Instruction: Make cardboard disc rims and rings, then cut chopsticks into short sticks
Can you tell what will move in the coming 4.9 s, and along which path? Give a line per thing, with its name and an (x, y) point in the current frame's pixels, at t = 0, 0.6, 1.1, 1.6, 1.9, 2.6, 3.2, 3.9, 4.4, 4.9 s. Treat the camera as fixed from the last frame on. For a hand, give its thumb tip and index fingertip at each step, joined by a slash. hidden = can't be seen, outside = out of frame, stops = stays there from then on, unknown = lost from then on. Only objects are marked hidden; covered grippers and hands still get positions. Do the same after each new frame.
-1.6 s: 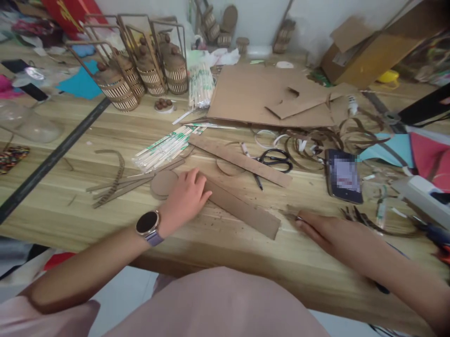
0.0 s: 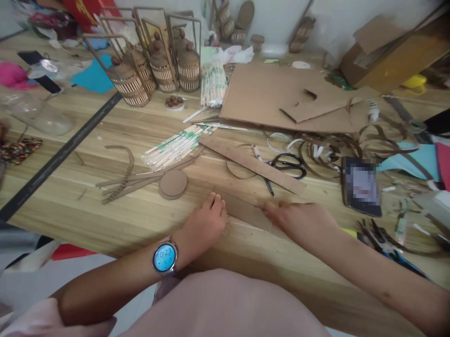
wide cardboard strip: (247, 213) (264, 216) (253, 227) (249, 223) (253, 225) (251, 226) (255, 223) (256, 222) (230, 211) (226, 210)
yellow and black utility knife: (309, 221) (302, 201) (329, 212) (329, 212) (329, 212) (329, 212) (329, 212) (329, 212) (329, 212) (320, 209)
left hand: (216, 215)/(222, 204) (228, 209)/(228, 199) (228, 224)/(226, 229) (228, 231)/(224, 235) (226, 227)/(220, 233) (230, 232)/(223, 233) (248, 231)/(241, 228) (243, 225)/(249, 228) (266, 253)/(277, 240) (264, 239)/(275, 223)
right hand: (281, 214)/(273, 213) (305, 203)/(303, 194) (283, 234)/(280, 231) (277, 239)/(273, 239) (293, 248)/(292, 243) (289, 244)/(286, 246) (283, 237)/(289, 245) (297, 234)/(305, 239) (282, 228)/(294, 236) (323, 215)/(319, 201)

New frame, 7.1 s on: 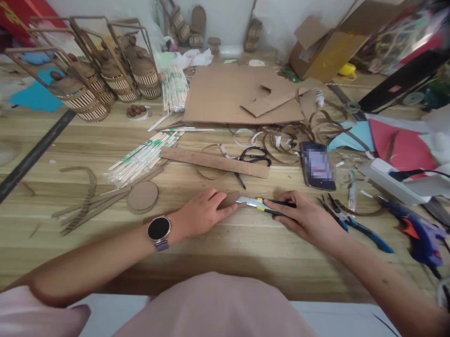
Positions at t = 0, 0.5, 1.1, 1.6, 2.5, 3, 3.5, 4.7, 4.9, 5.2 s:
wide cardboard strip: (229, 200) (229, 201) (230, 200) (231, 199) (188, 238) stops
yellow and black utility knife: (271, 209) (270, 212) (271, 216) (270, 214) (269, 215) (271, 220) (269, 222) (264, 228) stops
left hand: (217, 208)/(236, 205) (219, 210)/(237, 205) (222, 210)/(236, 206) (228, 216)/(237, 206) (233, 215)/(246, 205) (233, 215)/(246, 204) (233, 213)/(246, 204) (228, 220)/(242, 206) stops
right hand: (279, 215)/(263, 202) (275, 217)/(262, 204) (275, 224)/(264, 209) (272, 222)/(260, 206) (274, 225)/(262, 209) (271, 229)/(262, 212) (270, 232)/(260, 213) (268, 239)/(257, 220) stops

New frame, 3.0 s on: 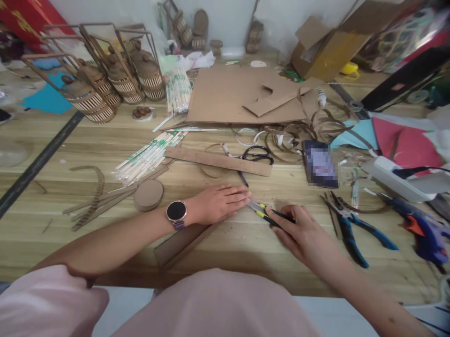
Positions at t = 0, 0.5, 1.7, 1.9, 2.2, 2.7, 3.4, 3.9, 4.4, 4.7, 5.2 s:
wide cardboard strip: (191, 236) (192, 236) (191, 237) (190, 237) (191, 237) (190, 238) (225, 207) (224, 198) (225, 198) (224, 198) (219, 202)
yellow and black utility knife: (274, 216) (272, 219) (267, 224) (266, 223) (267, 225) (265, 225) (264, 224) (263, 216) (259, 215) (258, 217) (253, 213)
left hand: (237, 212)/(249, 202) (236, 211)/(249, 202) (232, 218)/(245, 204) (232, 217)/(246, 204) (232, 217)/(245, 203) (231, 217)/(245, 203) (205, 234)/(224, 222) (207, 224)/(223, 213) (207, 223)/(223, 212) (207, 223)/(222, 211) (200, 228)/(218, 217)
right hand: (274, 226)/(265, 209) (273, 229)/(263, 211) (271, 235)/(261, 217) (270, 235)/(260, 218) (270, 235)/(259, 217) (269, 239)/(259, 220) (267, 235)/(256, 218) (263, 225)/(255, 208) (263, 227)/(254, 210) (261, 229)/(252, 212) (255, 224)/(247, 207)

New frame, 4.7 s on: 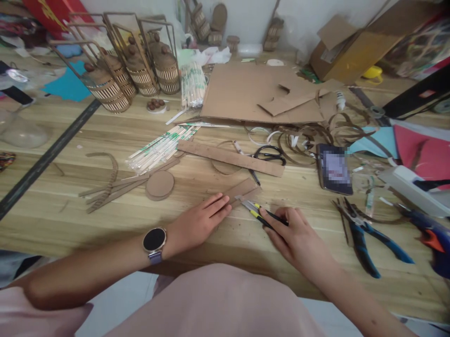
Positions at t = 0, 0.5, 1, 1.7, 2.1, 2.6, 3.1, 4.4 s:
wide cardboard strip: (233, 195) (228, 199) (231, 192) (229, 194) (227, 196) (217, 212) (217, 209) (212, 215)
yellow and black utility knife: (266, 216) (261, 213) (264, 213) (266, 211) (262, 212) (258, 216) (253, 223) (237, 243)
left hand: (215, 218)/(230, 208) (207, 223)/(227, 213) (213, 221)/(228, 210) (211, 221)/(226, 212) (212, 221)/(226, 212) (215, 225)/(229, 205) (216, 225)/(242, 198) (226, 213)/(241, 196)
right hand: (269, 229)/(261, 211) (264, 223)/(255, 206) (266, 224)/(257, 207) (267, 220)/(259, 205) (265, 227)/(257, 210) (259, 226)/(251, 210) (258, 237)/(249, 218) (248, 246)/(231, 234)

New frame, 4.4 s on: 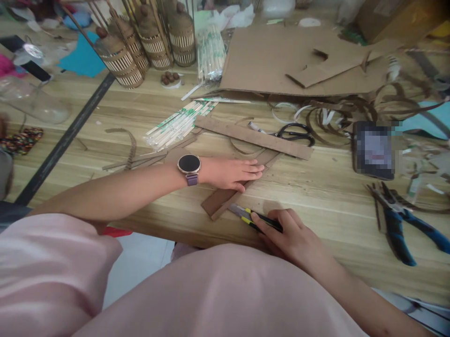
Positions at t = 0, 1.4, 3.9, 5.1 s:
wide cardboard strip: (229, 194) (222, 189) (242, 172) (237, 170)
yellow and black utility knife: (257, 220) (243, 208) (300, 201) (300, 201)
thin cardboard strip: hidden hidden (266, 168) (277, 165)
left hand: (245, 192)/(261, 176) (249, 180)/(263, 165) (240, 189)/(234, 193) (269, 179)/(270, 188)
right hand: (267, 225)/(249, 213) (254, 218)/(239, 205) unknown

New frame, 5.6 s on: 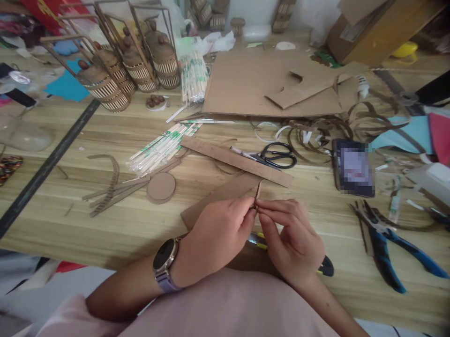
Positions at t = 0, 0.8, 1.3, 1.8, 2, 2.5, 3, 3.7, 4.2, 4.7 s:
thin cardboard strip: (257, 199) (254, 203) (253, 205) (249, 203) (248, 203) (247, 207) (248, 207) (253, 209) stops
left hand: (248, 209)/(251, 218) (249, 207)/(255, 203) (245, 209)/(253, 205) (245, 207)/(251, 210) (242, 207)/(248, 209) (236, 203)/(246, 201) (236, 205)/(246, 204) (244, 209)/(254, 206) stops
right hand: (261, 214)/(257, 217) (263, 217)/(257, 219) (264, 218)/(258, 222) (264, 217)/(257, 222) (262, 218)/(257, 224) (328, 187)/(317, 180) (373, 160)/(363, 155) (261, 217)/(257, 222) stops

